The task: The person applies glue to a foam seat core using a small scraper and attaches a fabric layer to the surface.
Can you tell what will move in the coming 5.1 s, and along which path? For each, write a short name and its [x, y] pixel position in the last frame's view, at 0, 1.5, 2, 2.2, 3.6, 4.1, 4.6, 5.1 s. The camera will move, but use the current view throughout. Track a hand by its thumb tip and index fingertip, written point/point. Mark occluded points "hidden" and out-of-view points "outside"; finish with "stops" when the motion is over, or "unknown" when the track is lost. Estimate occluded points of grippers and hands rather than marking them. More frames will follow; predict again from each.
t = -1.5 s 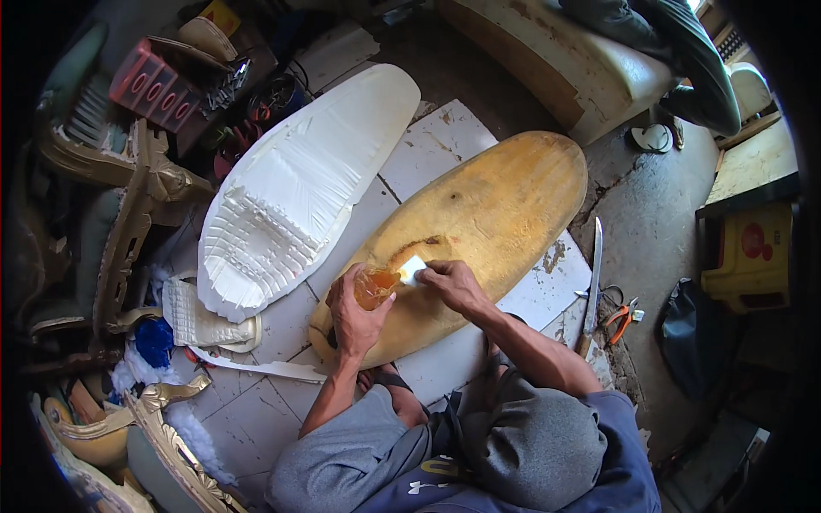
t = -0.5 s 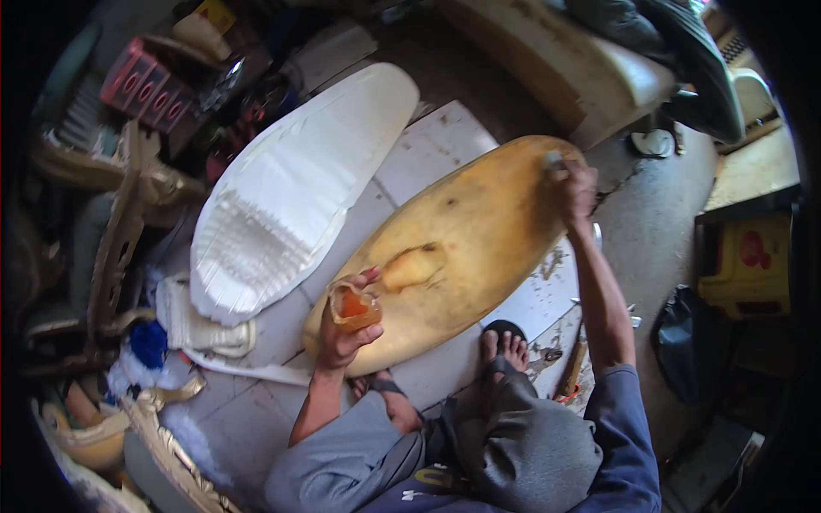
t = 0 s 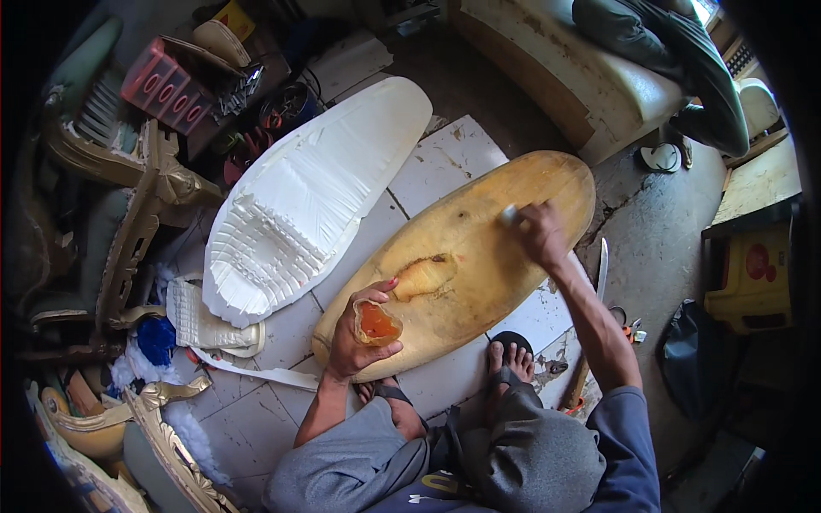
small clear cup of amber glue: [376, 323] [425, 315] stops
small white scraper: [511, 215] [538, 235] [532, 249] [529, 249] [505, 234] [510, 236] [484, 196] [540, 165]
left hand: [403, 348]/[385, 296] [437, 335]/[421, 287] [399, 271]/[417, 242] [451, 236]/[459, 227] [404, 261]/[383, 228] [408, 257]/[387, 233] [347, 280]/[322, 260] [329, 332]/[318, 323]
right hand: [513, 223]/[511, 214] [541, 245]/[547, 231] [538, 256]/[541, 243] [534, 257]/[538, 244] [512, 240]/[517, 228] [517, 245]/[522, 232] [482, 211]/[482, 202] [541, 177]/[544, 171]

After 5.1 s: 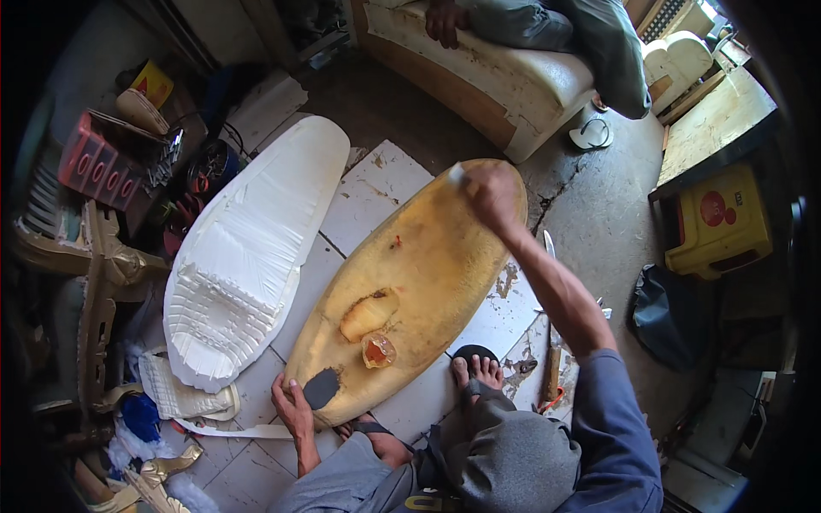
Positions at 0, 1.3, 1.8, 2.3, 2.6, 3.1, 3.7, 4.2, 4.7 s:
small clear cup of amber glue: [377, 350] [377, 350] [389, 278] [392, 293] [384, 291] [390, 294] [387, 300] [360, 320] [351, 328]
small white scraper: [458, 176] [471, 279] [435, 283] [425, 292] [423, 287] [420, 290] [418, 292] [498, 168] [460, 257]
yellow foam seat core: [410, 289] [404, 245] stops
left hand: [293, 383]/[280, 376] [372, 323]/[343, 289] [396, 300]/[378, 266] [397, 303]/[384, 272] [383, 297]/[384, 269] [380, 298]/[389, 273] [376, 304]/[380, 278] [369, 327]/[348, 298] [362, 337]/[338, 308]
right hand: [462, 187]/[464, 181] [476, 286]/[480, 270] [443, 291]/[443, 279] [431, 302]/[428, 291] [431, 295]/[428, 292] [427, 296]/[424, 293] [423, 297]/[415, 302] [506, 173]/[504, 167] [471, 267]/[466, 255]

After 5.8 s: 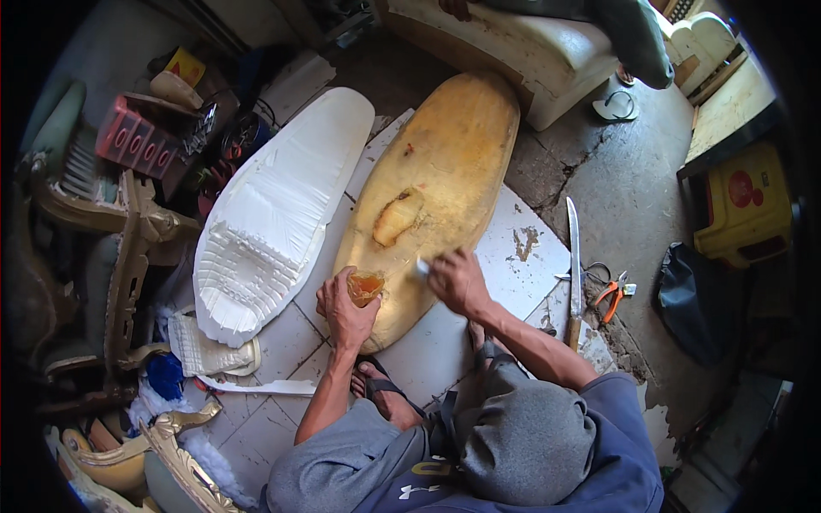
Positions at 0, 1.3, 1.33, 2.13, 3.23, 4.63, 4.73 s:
small clear cup of amber glue: [364, 287] [372, 283] [372, 282] [330, 297] [293, 328] [298, 334] [301, 337]
small white scraper: [423, 267] [402, 269] [401, 267] [375, 184] [343, 290] [355, 282] [333, 276]
left hand: [377, 298]/[352, 268] [374, 297]/[358, 268] [377, 296]/[357, 267] [347, 304]/[318, 281] [311, 329]/[279, 318] [320, 339]/[290, 315] [322, 347]/[299, 314]
right hand: [432, 275]/[428, 259] [404, 274]/[406, 271] [404, 273]/[406, 268] [382, 183]/[380, 187] [346, 277]/[346, 273] [361, 282]/[354, 275] [345, 283]/[330, 271]

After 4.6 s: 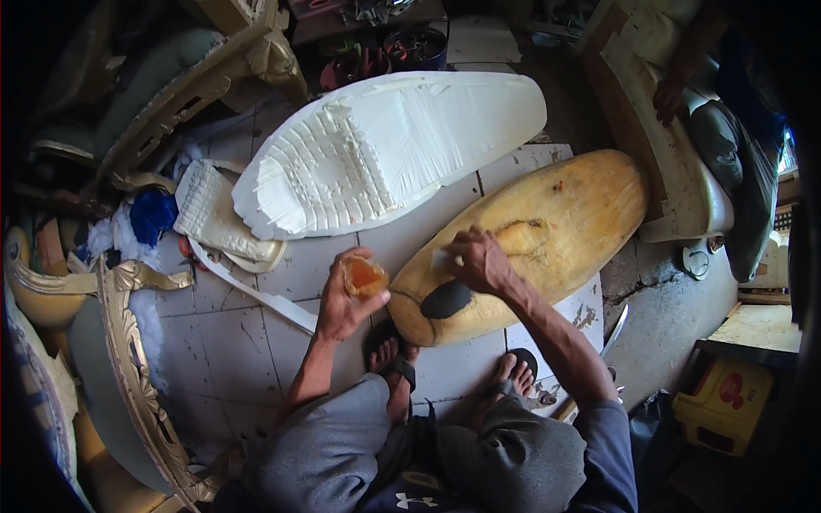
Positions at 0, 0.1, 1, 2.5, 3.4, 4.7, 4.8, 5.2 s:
small clear cup of amber glue: [363, 277] [373, 285] [377, 287] [405, 304] [416, 272] [380, 264] [376, 268] [361, 265]
small white scraper: [443, 259] [438, 245] [466, 239] [446, 270] [470, 269] [475, 223] [485, 212] [415, 305]
left hand: [386, 297]/[366, 252] [393, 310]/[382, 260] [397, 322]/[392, 256] [422, 334]/[421, 276] [405, 290]/[415, 236] [378, 284]/[371, 241] [374, 287]/[364, 245] [362, 284]/[347, 243]
right hand: [449, 263]/[445, 252] [445, 259]/[438, 238] [474, 257]/[473, 231] [463, 293]/[457, 266] [474, 292]/[478, 261] [481, 232]/[480, 218] [491, 217]/[492, 205] [424, 309]/[420, 297]

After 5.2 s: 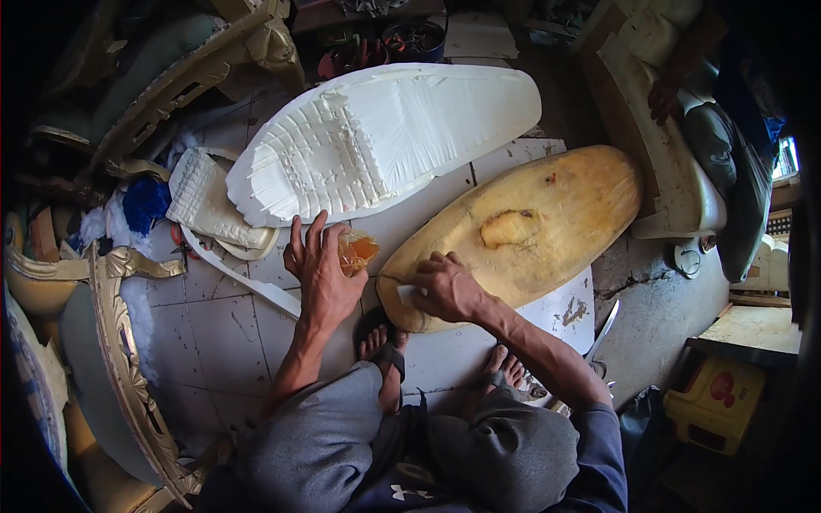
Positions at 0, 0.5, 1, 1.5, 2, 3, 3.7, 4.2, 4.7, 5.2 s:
small clear cup of amber glue: [355, 251] [347, 247] [358, 245] [377, 248] [383, 250] [331, 253] [373, 263] [403, 267] [382, 266] [387, 266]
small white scraper: [408, 294] [384, 270] [404, 249] [413, 239] [417, 242] [393, 281] [431, 259] [431, 260] [513, 186] [476, 216]
left hand: [356, 270]/[342, 228] [349, 266]/[333, 223] [356, 261]/[346, 217] [372, 261]/[367, 225] [378, 265]/[370, 231] [337, 266]/[312, 230] [378, 277]/[368, 238] [393, 274]/[395, 242] [390, 279]/[374, 244] [396, 279]/[384, 240]
right hand: [417, 298]/[414, 286] [396, 268]/[397, 260] [409, 258]/[411, 250] [418, 249]/[421, 240] [424, 250]/[425, 236] [408, 278]/[390, 276] [439, 277]/[439, 254] [437, 269]/[434, 267] [514, 193]/[519, 179] [484, 233]/[481, 223]

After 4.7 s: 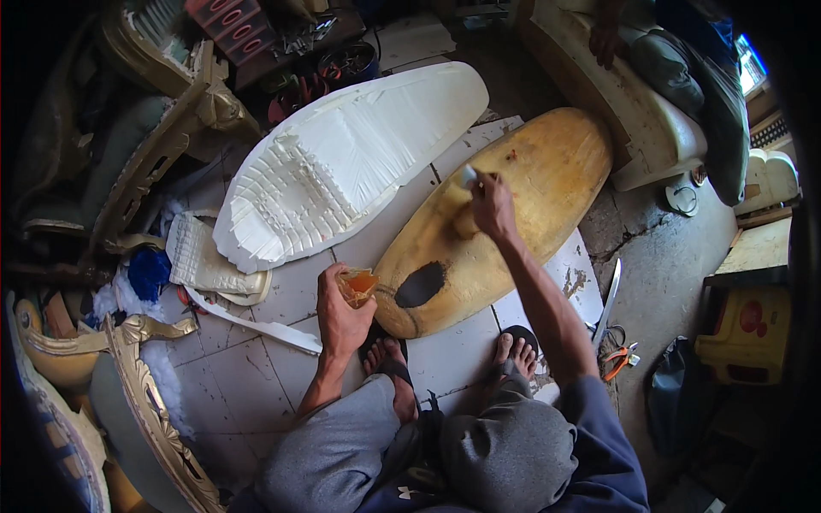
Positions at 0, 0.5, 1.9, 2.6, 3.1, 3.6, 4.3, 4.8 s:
small clear cup of amber glue: [357, 286] [360, 285] [373, 277] [372, 268] [361, 279] [354, 280] [368, 272] [338, 283]
small white scraper: [467, 176] [438, 215] [402, 266] [400, 271] [470, 202] [447, 210] [406, 261] [379, 259]
left hand: [368, 296]/[344, 267] [373, 295]/[350, 262] [373, 289]/[360, 256] [370, 282]/[357, 249] [359, 296]/[342, 262] [360, 290]/[340, 258] [370, 284]/[352, 248] [351, 292]/[322, 265]
right hand: [470, 182]/[471, 168] [450, 229]/[445, 221] [409, 274]/[414, 276] [408, 281]/[406, 267] [475, 208]/[479, 193] [451, 226]/[448, 210] [420, 265]/[412, 256] [392, 258]/[378, 251]

